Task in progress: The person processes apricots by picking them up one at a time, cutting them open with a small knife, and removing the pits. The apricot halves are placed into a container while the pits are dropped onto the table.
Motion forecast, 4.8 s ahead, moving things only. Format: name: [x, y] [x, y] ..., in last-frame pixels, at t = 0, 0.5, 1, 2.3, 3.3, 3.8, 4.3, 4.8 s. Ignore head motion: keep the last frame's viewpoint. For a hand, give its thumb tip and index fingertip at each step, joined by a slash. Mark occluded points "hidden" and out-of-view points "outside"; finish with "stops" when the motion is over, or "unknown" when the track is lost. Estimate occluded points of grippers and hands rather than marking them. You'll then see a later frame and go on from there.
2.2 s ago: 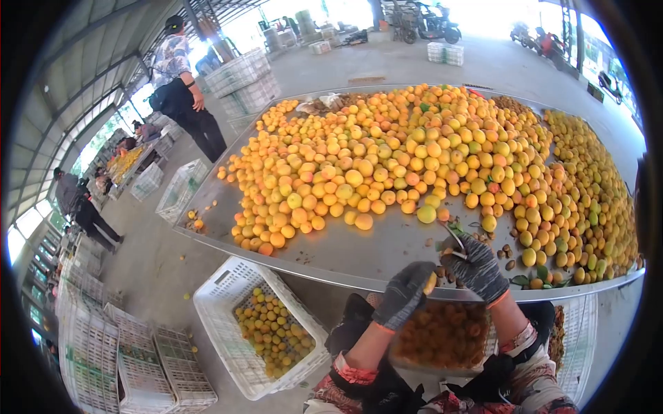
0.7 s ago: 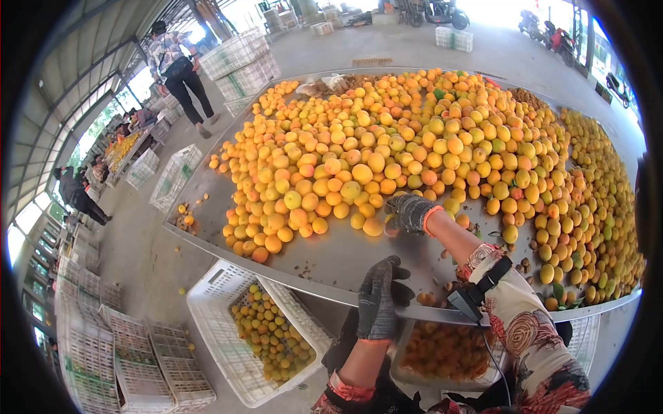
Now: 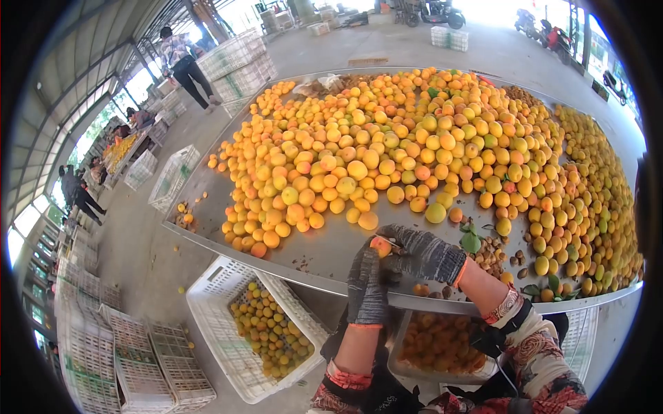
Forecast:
small curved knife: [395, 246] [420, 231] [429, 253] [396, 250] [445, 255] [429, 261] [465, 245] [464, 303]
red-blushed apricot: [380, 246] [385, 249] [407, 250] [400, 259] [416, 266] [433, 271] [441, 268] [432, 266]
left hand: [372, 252]/[376, 243] [373, 248]/[377, 233] [396, 254]/[396, 241] [397, 255]/[397, 247] [397, 260]/[411, 262] [407, 260]/[414, 260] [408, 257]/[421, 256] [408, 255]/[424, 251]
right hand: [385, 261]/[378, 241] [429, 258]/[423, 243] [435, 281]/[434, 261] [412, 281]/[411, 260] [433, 285]/[433, 260] [418, 289]/[424, 256] [441, 273]/[439, 261] [457, 327]/[455, 307]

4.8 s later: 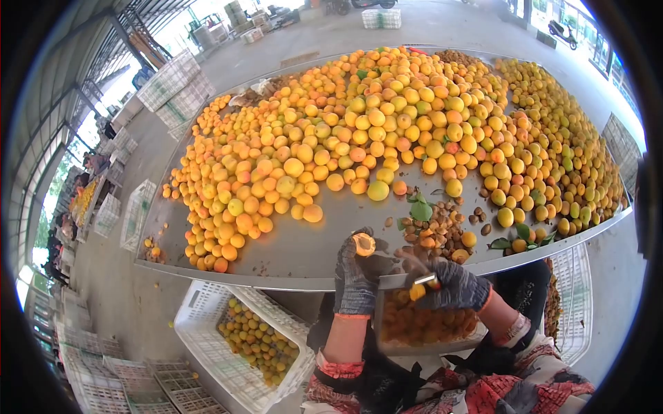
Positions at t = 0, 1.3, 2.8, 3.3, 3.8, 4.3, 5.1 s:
small curved knife: [421, 274] [427, 177] [421, 215] [313, 189] [307, 202] [334, 224] [340, 238]
red-blushed apricot: [364, 245] [384, 246] [423, 318] hidden hidden hidden hidden
yellow-orange apricot: [312, 213] [312, 213] [312, 213] [312, 213] [328, 224] [319, 238] [329, 239]
round orange apricot: hidden hidden [301, 201] [301, 201] [314, 212] [331, 219] [331, 219]
left hand: [348, 239]/[366, 231] [372, 241]/[375, 234] [427, 303]/[432, 283] [322, 244]/[336, 239] [308, 244]/[320, 236] [309, 242]/[317, 231] [331, 245]/[327, 231]
right hand: [419, 300]/[412, 280] [412, 183]/[410, 177] [418, 234]/[419, 218] [314, 202]/[318, 193] [314, 217]/[315, 203] [338, 243]/[332, 221] [358, 265]/[352, 239]

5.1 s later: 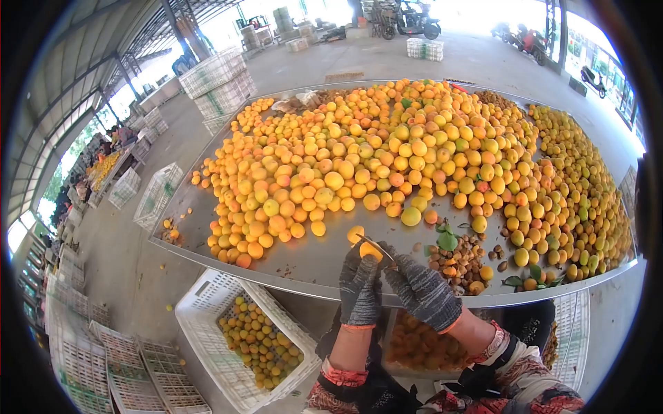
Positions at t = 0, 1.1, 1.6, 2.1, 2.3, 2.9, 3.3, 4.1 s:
small curved knife: [382, 252] [385, 249] [388, 257] [411, 256] [423, 255] [462, 256] [459, 266] [486, 214]
yellow-orange apricot: [370, 252] [386, 256] [390, 261] [404, 271] [412, 272] [414, 283] [440, 283] [416, 270]
left hand: [372, 257]/[368, 244] [378, 256]/[381, 250] [391, 260]/[394, 260] [396, 263]/[406, 263] [398, 266]/[407, 262] [405, 277]/[416, 268] [430, 289]/[430, 273] [408, 264]/[418, 258]
right hand: [394, 279]/[393, 254] [399, 280]/[395, 257] [409, 290]/[400, 275] [411, 288]/[409, 257] [409, 285]/[415, 254] [443, 288]/[443, 258] [445, 292]/[446, 263] [463, 218]/[466, 205]

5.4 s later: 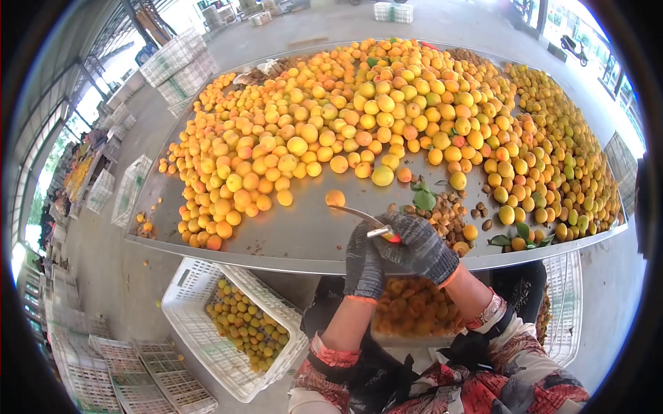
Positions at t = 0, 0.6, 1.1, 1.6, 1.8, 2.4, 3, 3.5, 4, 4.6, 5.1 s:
small curved knife: [375, 226] [373, 189] [336, 184] [355, 214] [345, 219] [353, 214] [355, 216] [352, 215] [351, 225] [354, 224] [374, 218]
round orange apricot: [335, 200] [335, 200] [327, 208] [321, 219] [325, 219] [342, 221] [348, 222] [348, 220] [347, 227] [353, 224] [369, 236]
left hand: [365, 226]/[374, 219] [371, 224]/[378, 217] [314, 224]/[314, 214] [307, 228]/[315, 212] [312, 228]/[320, 213] [337, 226]/[341, 216] [339, 221]/[347, 214] [341, 222]/[342, 215] [352, 226]/[352, 221] [347, 225]/[359, 222] [356, 226]/[371, 225]
right hand: [377, 243]/[377, 225] [374, 207]/[375, 193] [335, 202]/[335, 206] [368, 227]/[361, 215] [359, 244]/[359, 221] [369, 252]/[357, 232] [378, 260]/[365, 237] [367, 252]/[361, 228] [369, 250]/[355, 236] [373, 253]/[360, 240] [375, 254]/[366, 217]

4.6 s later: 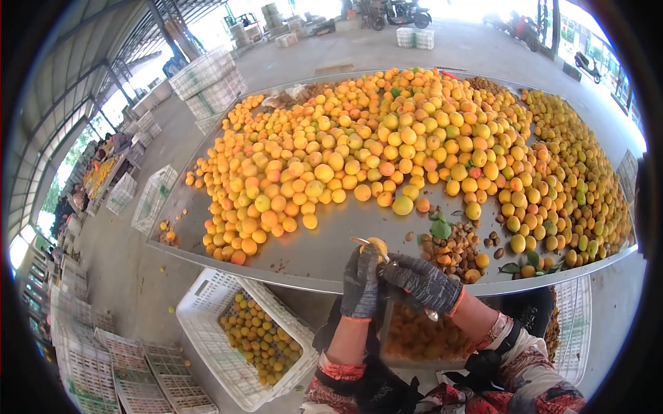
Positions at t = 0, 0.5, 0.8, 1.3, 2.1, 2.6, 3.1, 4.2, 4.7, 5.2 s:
small curved knife: [375, 249] [394, 245] [405, 235] [443, 269] [463, 213] [453, 200] [438, 202] [447, 198] [425, 240] [413, 235]
round orange apricot: [374, 249] [388, 261] [379, 254] [374, 256] [397, 262] [404, 263] [410, 261] [393, 252] [383, 248] [398, 241]
left hand: [368, 249]/[379, 248] [377, 251]/[390, 250] [357, 247]/[374, 244] [355, 242]/[376, 237] [379, 240]/[395, 249] [397, 266]/[393, 245] [406, 254]/[404, 245] [389, 239]/[396, 243] [368, 241]/[385, 235] [392, 245]/[391, 229]
right hand: [391, 276]/[380, 264] [392, 277]/[387, 244] [382, 267]/[391, 239] [437, 286]/[430, 264] [434, 215]/[438, 203] [429, 205]/[428, 197] [417, 213]/[416, 202] [419, 213]/[414, 201] [407, 259]/[406, 244] [405, 248]/[407, 239]

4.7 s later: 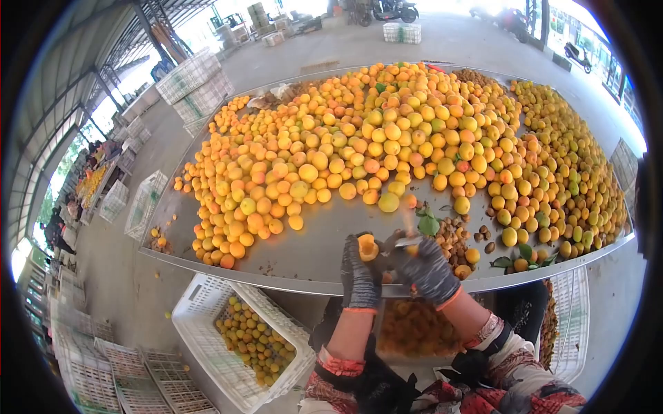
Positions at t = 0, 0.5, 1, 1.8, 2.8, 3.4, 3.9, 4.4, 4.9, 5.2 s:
small curved knife: [409, 238] [398, 233] [414, 210] [327, 181] [341, 229] [331, 242] [335, 244] [335, 239] [338, 239] [347, 245]
round orange apricot: [367, 247] [381, 240] hidden hidden hidden hidden hidden hidden hidden hidden
deep orange apricot: [347, 190] [347, 190] [347, 190] [338, 190] [317, 242] [318, 241] [322, 243] [339, 243] [345, 243] [337, 246]
left hand: [352, 241]/[370, 234] [374, 245]/[374, 229] [440, 313]/[445, 291] [326, 247]/[340, 241] [312, 249]/[315, 234] [317, 250]/[315, 235] [325, 249]/[318, 234] [340, 247]/[338, 239] stops
right hand: [391, 259]/[390, 243] [390, 246]/[392, 238] [415, 225]/[420, 218] [335, 187]/[332, 173] [357, 257]/[353, 234] [346, 270]/[345, 254] [345, 272]/[343, 254] [358, 270]/[353, 250] stops

